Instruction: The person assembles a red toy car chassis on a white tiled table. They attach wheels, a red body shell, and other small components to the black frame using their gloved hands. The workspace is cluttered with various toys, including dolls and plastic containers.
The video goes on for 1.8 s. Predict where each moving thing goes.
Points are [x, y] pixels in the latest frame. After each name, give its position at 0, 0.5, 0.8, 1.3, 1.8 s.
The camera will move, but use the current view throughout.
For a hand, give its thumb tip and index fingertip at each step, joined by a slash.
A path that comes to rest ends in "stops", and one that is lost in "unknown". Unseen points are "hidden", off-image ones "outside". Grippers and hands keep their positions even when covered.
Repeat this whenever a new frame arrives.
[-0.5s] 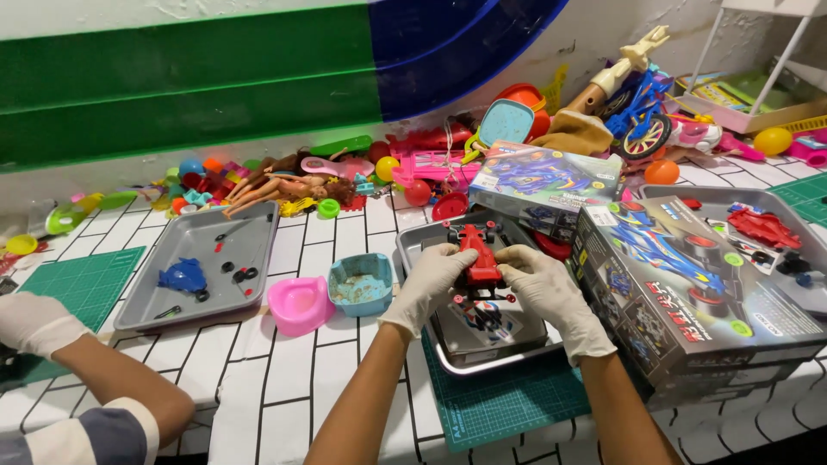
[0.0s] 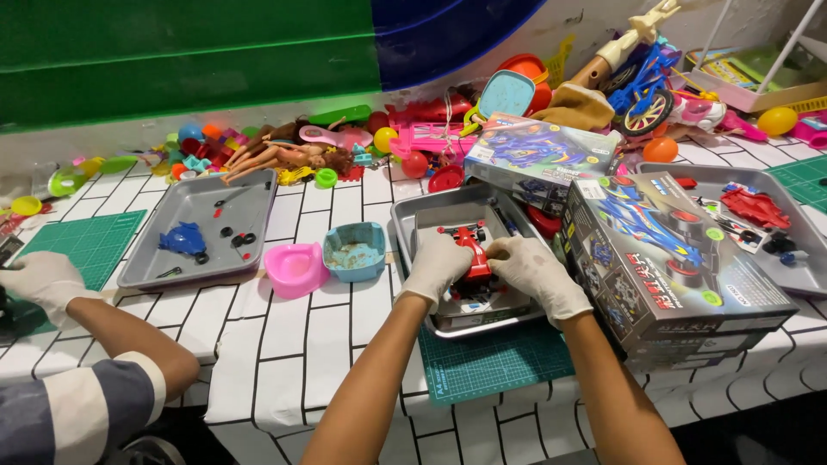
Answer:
red toy car: [472, 257] [465, 265] [462, 264] [455, 249] [443, 442]
open gray cardboard box: [473, 278] [473, 278] [454, 267] [437, 266] [406, 434]
left hand: [472, 248]/[462, 257] [445, 234]/[432, 236] [415, 261]/[407, 260] [407, 252]/[398, 250] [378, 442]/[362, 412]
right hand: [484, 267]/[484, 259] [498, 252]/[506, 238] [503, 263]/[504, 246] [499, 262]/[501, 237] [497, 431]/[487, 387]

